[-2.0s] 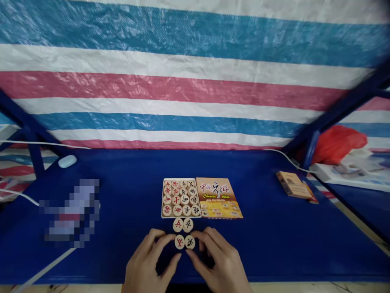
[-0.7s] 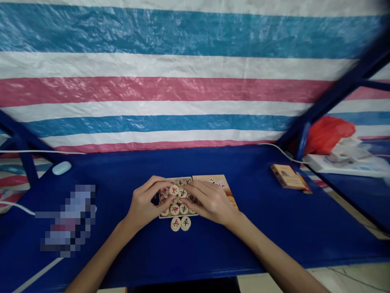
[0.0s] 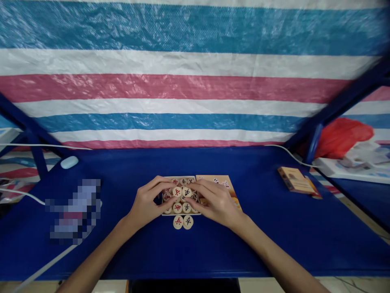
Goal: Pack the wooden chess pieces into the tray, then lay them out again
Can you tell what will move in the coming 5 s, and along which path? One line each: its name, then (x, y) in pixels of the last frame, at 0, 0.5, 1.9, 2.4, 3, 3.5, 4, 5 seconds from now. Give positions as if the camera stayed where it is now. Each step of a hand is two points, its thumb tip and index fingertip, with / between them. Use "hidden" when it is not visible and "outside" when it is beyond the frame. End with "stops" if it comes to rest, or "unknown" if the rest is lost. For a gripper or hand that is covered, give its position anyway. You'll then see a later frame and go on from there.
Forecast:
wooden chess piece, red character: (178, 222) (178, 222) (178, 222) (180, 224) (180, 183) (178, 184) (179, 187) (175, 182)
wooden chess piece, black character: (188, 221) (188, 221) (189, 221) (191, 225) (190, 181) (189, 184) (189, 187) (183, 182)
left hand: (173, 198)/(177, 189) (171, 185)/(173, 181) (176, 231)/(175, 218) (178, 232)/(179, 220) (177, 188)/(180, 179) (175, 189)/(178, 180) (177, 193)/(181, 183) (167, 179)/(168, 174)
right hand: (190, 201)/(187, 189) (187, 191)/(183, 183) (197, 230)/(195, 218) (195, 232)/(191, 220) (192, 186)/(191, 176) (192, 191)/(188, 179) (192, 194)/(189, 182) (193, 184)/(190, 175)

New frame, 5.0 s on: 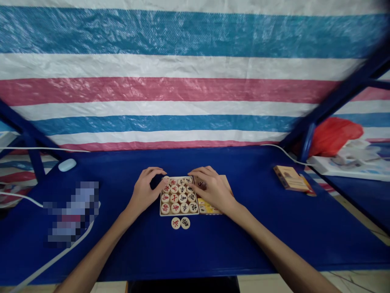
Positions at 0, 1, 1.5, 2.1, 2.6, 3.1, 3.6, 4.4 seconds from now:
wooden chess piece, red character: (176, 223) (176, 223) (176, 223) (178, 232) (177, 186) (177, 192) (177, 195) (176, 189)
wooden chess piece, black character: (185, 223) (185, 223) (185, 223) (189, 232) (188, 186) (187, 191) (188, 194) (187, 189)
left hand: (165, 179)/(166, 174) (163, 187)/(170, 183) (173, 235)/(173, 224) (175, 236)/(178, 227) (176, 194)/(177, 184) (175, 199)/(177, 188) (176, 200)/(176, 191) (174, 193)/(175, 185)
right hand: (190, 184)/(188, 175) (195, 196)/(184, 187) (192, 238)/(188, 221) (192, 240)/(188, 229) (191, 194)/(188, 182) (189, 199)/(187, 188) (190, 202)/(187, 190) (190, 195)/(187, 185)

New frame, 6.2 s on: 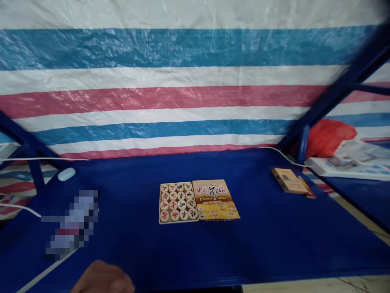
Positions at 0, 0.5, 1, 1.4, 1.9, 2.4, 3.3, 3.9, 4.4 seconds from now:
yellow Chinese chess box lid: (215, 199) (215, 199) (215, 199) (229, 219) (181, 197) (177, 201) stops

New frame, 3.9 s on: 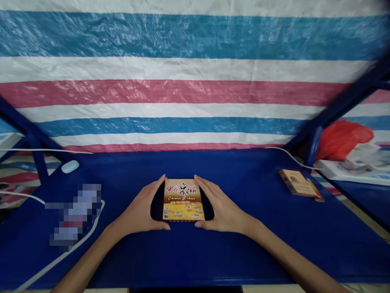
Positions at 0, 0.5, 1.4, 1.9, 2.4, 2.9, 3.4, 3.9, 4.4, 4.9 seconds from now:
yellow Chinese chess box lid: (183, 199) (183, 199) (183, 199) (183, 199) (183, 200) (183, 200) (184, 196) (226, 201) (220, 200) (220, 199)
right hand: (198, 229)/(197, 180) (201, 229)/(196, 179) (200, 227)/(197, 178) (203, 230)/(198, 179) (202, 228)/(199, 177) (201, 226)/(198, 178) (202, 224)/(201, 175) (245, 223)/(242, 184) (228, 220)/(229, 190) (226, 220)/(228, 189)

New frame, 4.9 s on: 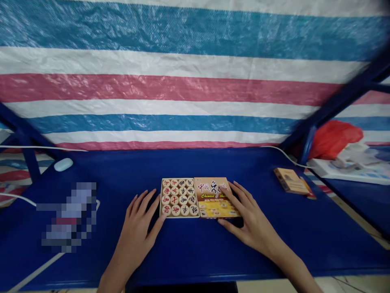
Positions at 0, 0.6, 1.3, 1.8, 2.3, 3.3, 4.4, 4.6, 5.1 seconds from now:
wooden chess piece, red character: (166, 210) (167, 210) (177, 235) (178, 225) stops
wooden chess piece, black character: (194, 210) (194, 210) (189, 231) (187, 226) stops
left hand: (161, 216)/(163, 195) (166, 214)/(165, 206) (174, 237)/(176, 228) (171, 232)/(177, 221) (162, 221)/(164, 212) (163, 225)/(165, 213) (176, 217)/(177, 210) (179, 215)/(179, 209) (175, 213)/(173, 208)
right hand: (222, 218)/(224, 188) (195, 212)/(196, 207) (193, 236)/(190, 224) (191, 238)/(189, 235) (201, 221)/(200, 203) (188, 230)/(198, 200) (194, 220)/(193, 203) (192, 215)/(190, 207) (189, 214)/(189, 207)

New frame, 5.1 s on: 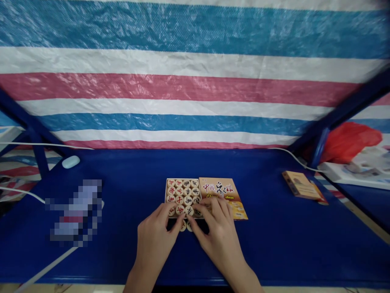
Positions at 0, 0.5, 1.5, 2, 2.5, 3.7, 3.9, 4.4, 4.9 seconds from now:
wooden chess piece, red character: (180, 210) (168, 220) (171, 225) stops
wooden chess piece, black character: (190, 210) (200, 220) (199, 225) stops
wooden chess piece, red character: (171, 199) (171, 199) (171, 199) (170, 200) (166, 201) hidden hidden (160, 224) (160, 224)
wooden chess piece, black character: (197, 200) (197, 200) (197, 200) (197, 201) (200, 204) (210, 226) stops
wooden chess piece, red character: (179, 200) (179, 200) (179, 200) (179, 200) (179, 200) (179, 200) (179, 202) (175, 239) (180, 238)
wooden chess piece, black character: (188, 200) (188, 200) (188, 200) (188, 200) (188, 200) (188, 200) (189, 204) (195, 239) (192, 239)
left hand: (179, 214)/(177, 208) (166, 227)/(166, 215) (166, 224)/(169, 213) (173, 205)/(169, 197) (168, 208)/(163, 200) (169, 213)/(167, 205) (179, 206)/(179, 198) (174, 245)/(176, 231) (175, 245)/(178, 226)
right hand: (194, 215)/(193, 208) (205, 226)/(205, 216) (205, 226)/(203, 218) (198, 209)/(197, 199) (203, 210)/(204, 202) (202, 215)/(201, 205) (191, 207)/(192, 199) (200, 245)/(197, 232) (200, 249)/(193, 241)

